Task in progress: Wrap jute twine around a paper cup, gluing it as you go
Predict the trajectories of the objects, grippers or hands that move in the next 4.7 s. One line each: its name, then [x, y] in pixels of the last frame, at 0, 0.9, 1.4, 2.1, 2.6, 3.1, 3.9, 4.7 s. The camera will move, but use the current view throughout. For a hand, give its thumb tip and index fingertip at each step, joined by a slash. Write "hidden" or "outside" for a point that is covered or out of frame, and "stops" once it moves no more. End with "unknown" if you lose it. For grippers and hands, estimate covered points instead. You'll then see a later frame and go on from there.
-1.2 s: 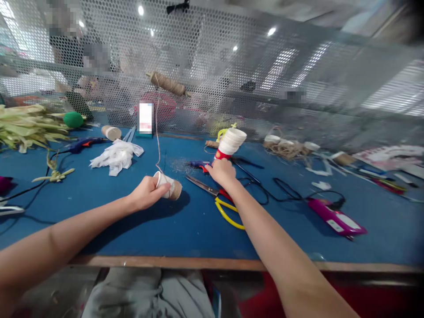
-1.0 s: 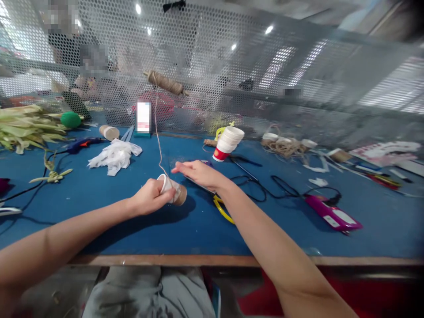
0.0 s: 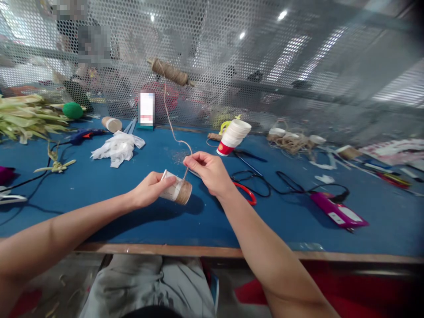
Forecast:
paper cup wrapped in twine: [177, 189] [176, 188] [176, 188] [175, 187] [171, 178] [167, 173] [170, 177] [165, 179]
jute twine strand: [180, 141] [173, 145] [171, 145] [170, 145] [165, 142] [162, 136] stops
left hand: [176, 177]/[178, 191] [173, 182]/[164, 196] [172, 184]/[159, 198] [171, 182]/[165, 196] [169, 165]/[171, 176] [167, 163]/[173, 172] [173, 171]/[177, 172] [169, 169]/[167, 177]
right hand: [184, 159]/[186, 164] [179, 165]/[181, 171] [176, 167]/[178, 174] [175, 169]/[178, 175] [188, 156]/[185, 164] [175, 178]/[182, 176] [180, 176]/[180, 167] [190, 163]/[191, 161]

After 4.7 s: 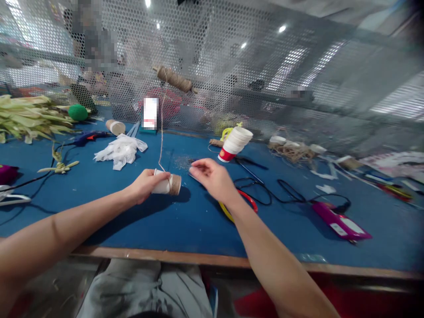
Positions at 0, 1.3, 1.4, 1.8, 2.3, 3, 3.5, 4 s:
blue hot glue gun: [195, 163] [206, 177] [205, 179] stops
right hand: [193, 168]/[193, 166] [199, 187]/[203, 192] [198, 188]/[203, 194] [199, 191]/[203, 198] [198, 190]/[204, 198] [199, 192]/[209, 201] stops

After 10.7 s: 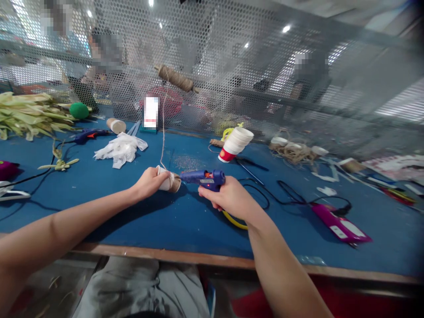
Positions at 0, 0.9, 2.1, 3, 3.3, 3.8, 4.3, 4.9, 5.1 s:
paper cup wrapped in twine: [168, 181] [171, 181] [175, 189] [175, 187] [175, 188] [175, 188] [166, 176] [175, 177] [169, 180]
blue hot glue gun: [205, 178] [204, 161] [212, 164] stops
jute twine strand: [164, 140] [164, 140] [174, 142] [174, 141] [174, 142] [173, 143] [167, 138] stops
left hand: [170, 172]/[170, 181] [172, 179]/[173, 187] [177, 182]/[176, 192] [174, 184]/[170, 196] [173, 184]/[169, 197] [175, 184]/[171, 195] [167, 164]/[168, 172] [177, 180]/[181, 180] [173, 168]/[173, 176]
right hand: [199, 190]/[204, 196] [199, 159]/[203, 164] [179, 168]/[183, 171] [179, 169]/[183, 172] [177, 171]/[181, 174] [176, 170]/[179, 175] [170, 184]/[173, 166] [184, 177]/[183, 168] [177, 189]/[178, 173]

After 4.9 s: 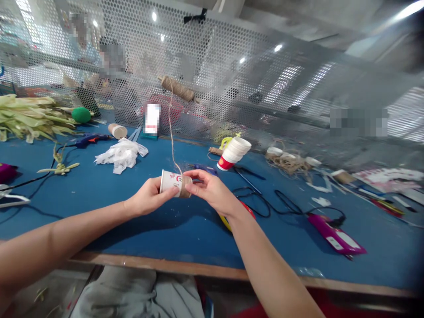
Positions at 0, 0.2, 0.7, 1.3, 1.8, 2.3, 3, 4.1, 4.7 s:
paper cup wrapped in twine: [176, 185] [169, 187] [167, 189] [169, 193] [174, 201] [175, 205] [171, 192] [168, 189] [168, 189]
blue hot glue gun: [207, 170] [207, 170] [207, 170] [207, 170] [207, 170] [207, 170] [209, 172] [204, 189] [203, 192]
left hand: [178, 188]/[181, 187] [174, 175]/[174, 184] [173, 178]/[169, 186] [174, 179]/[173, 191] [179, 189]/[176, 201] [180, 194]/[174, 204] [176, 182]/[173, 193] [172, 176]/[169, 186] [173, 175]/[170, 186]
right hand: [184, 185]/[183, 176] [177, 196]/[179, 180] [172, 202]/[174, 186] [177, 193]/[169, 187] [171, 136]/[171, 144] [170, 193]/[164, 196] [211, 180]/[212, 181] [199, 197]/[210, 203] [200, 200]/[210, 205]

